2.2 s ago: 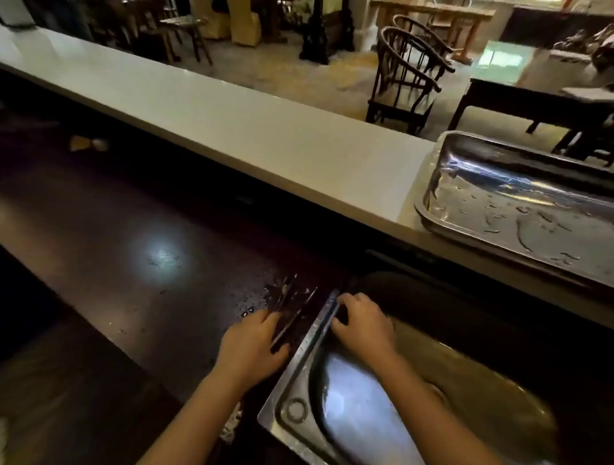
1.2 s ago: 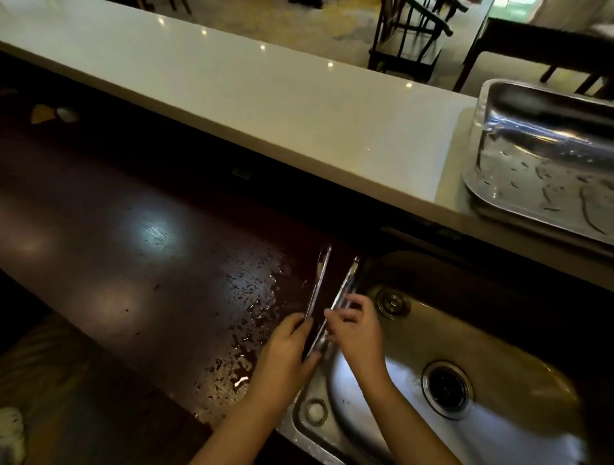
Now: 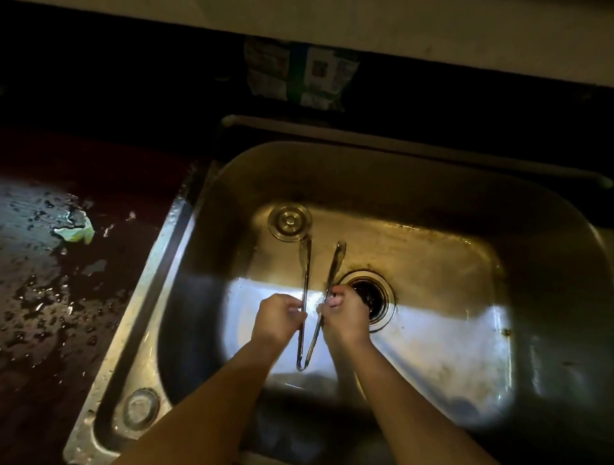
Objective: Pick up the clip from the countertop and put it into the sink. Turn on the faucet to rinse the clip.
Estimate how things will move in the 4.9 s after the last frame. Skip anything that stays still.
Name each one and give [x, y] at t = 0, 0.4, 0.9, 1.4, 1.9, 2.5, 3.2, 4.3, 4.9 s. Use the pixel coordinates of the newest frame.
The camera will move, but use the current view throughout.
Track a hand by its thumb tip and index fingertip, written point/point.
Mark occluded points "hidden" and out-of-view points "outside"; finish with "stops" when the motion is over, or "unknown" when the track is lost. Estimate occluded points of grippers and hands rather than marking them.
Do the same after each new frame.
metal tongs (clip): [315, 301] [315, 304] [335, 319] [335, 319] [335, 319] [335, 319] [317, 298] [399, 328] [472, 357]
left hand: [304, 314]/[302, 304] [312, 307]/[307, 290] [418, 355]/[407, 321] [450, 451]/[439, 391] [453, 452]/[443, 386] [358, 360]/[355, 323] [312, 356]/[308, 321] [385, 347]/[386, 347] [442, 356]/[453, 361]
right hand: [321, 307]/[327, 290] [329, 296]/[332, 300] [452, 346]/[451, 328] outside outside [409, 355]/[417, 326] [318, 317]/[312, 294] [399, 318]/[403, 315] [493, 390]/[513, 346]

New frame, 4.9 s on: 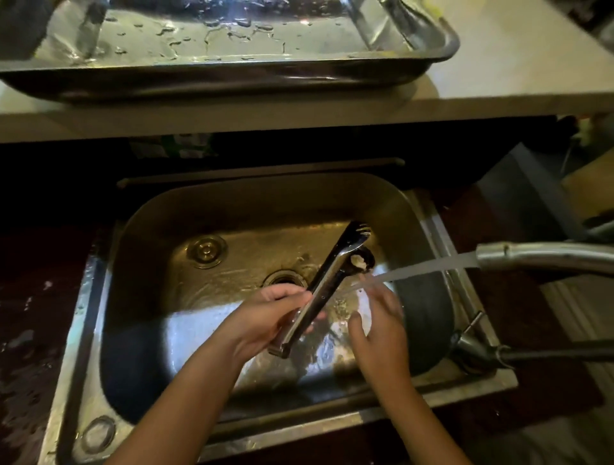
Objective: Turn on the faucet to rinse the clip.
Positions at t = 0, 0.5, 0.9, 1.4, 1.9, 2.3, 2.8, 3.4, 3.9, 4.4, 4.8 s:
metal tongs (clip): [321, 290] [314, 305] [319, 307] [339, 294] [338, 300] [345, 305] [335, 310] [325, 309] [333, 300] [336, 280] [350, 306]
left hand: [310, 297]/[321, 299] [304, 314]/[305, 318] [306, 322]/[307, 323] [324, 307]/[325, 310] [324, 314]/[333, 316] [329, 339]/[327, 320] [315, 322]/[325, 332] [300, 323]/[306, 330] [311, 316]/[319, 325] [323, 298]/[331, 305] [338, 324]/[337, 317]
right hand: [353, 310]/[358, 278] [339, 330]/[320, 297] [359, 309]/[345, 275] [356, 314]/[342, 281] [366, 287]/[362, 283] [349, 296]/[345, 304] [381, 321]/[369, 298] [372, 292]/[360, 273] [357, 311]/[347, 284] [331, 379]/[304, 341] [362, 287]/[359, 281]

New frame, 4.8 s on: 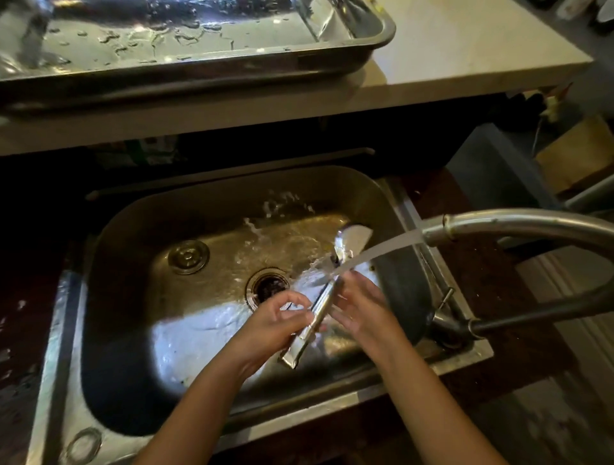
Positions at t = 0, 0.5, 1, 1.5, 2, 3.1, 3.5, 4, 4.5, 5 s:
metal tongs (clip): [324, 295] [309, 315] [309, 319] [307, 295] [298, 315] [303, 306] [329, 284] [334, 271] [329, 285] [320, 274]
left hand: [315, 314]/[314, 307] [304, 320]/[313, 329] [305, 327]/[314, 331] [295, 319]/[290, 286] [299, 310]/[310, 318] [318, 277]/[325, 282] [311, 320]/[317, 326] [317, 314]/[323, 314] [309, 324]/[310, 300] [326, 270]/[334, 272]
right hand: [336, 276]/[335, 271] [313, 261]/[345, 250] [314, 259]/[347, 250] [342, 253]/[346, 258] [323, 269]/[332, 252] [325, 249]/[338, 257] [358, 229]/[367, 236] [362, 213]/[363, 215] [338, 256]/[341, 268] [324, 247]/[318, 246]

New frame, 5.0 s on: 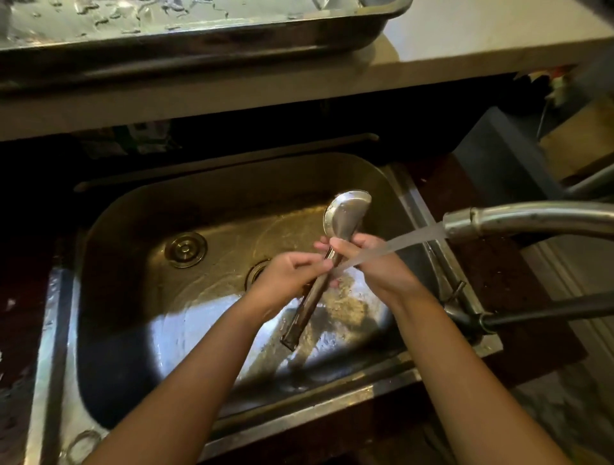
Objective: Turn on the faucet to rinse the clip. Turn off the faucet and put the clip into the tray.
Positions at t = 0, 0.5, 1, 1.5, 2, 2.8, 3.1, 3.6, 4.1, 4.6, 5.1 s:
metal tongs (clip): [324, 268] [329, 266] [331, 251] [329, 242] [332, 241] [333, 251] [317, 257] [267, 310] [236, 316] [151, 196] hidden
metal faucet lever handle: [456, 292] [456, 292] [456, 292] [445, 308] [444, 312] [455, 313] [455, 313] [455, 313] [455, 313] [455, 313] hidden
left hand: [331, 265]/[339, 267] [330, 272]/[339, 277] [326, 283]/[339, 282] [333, 265]/[344, 266] [334, 265]/[346, 269] [338, 289]/[337, 277] [307, 285]/[297, 269] [258, 304]/[265, 310] [229, 318]/[233, 312] [146, 259]/[117, 205] unknown
right hand: [329, 240]/[322, 239] [336, 237]/[326, 237] [367, 264]/[362, 254] [425, 308]/[440, 273] [424, 304]/[464, 258] [351, 278]/[365, 255] [315, 269]/[320, 256] [267, 295]/[268, 305] [232, 318]/[227, 310] [174, 261]/[142, 191] unknown

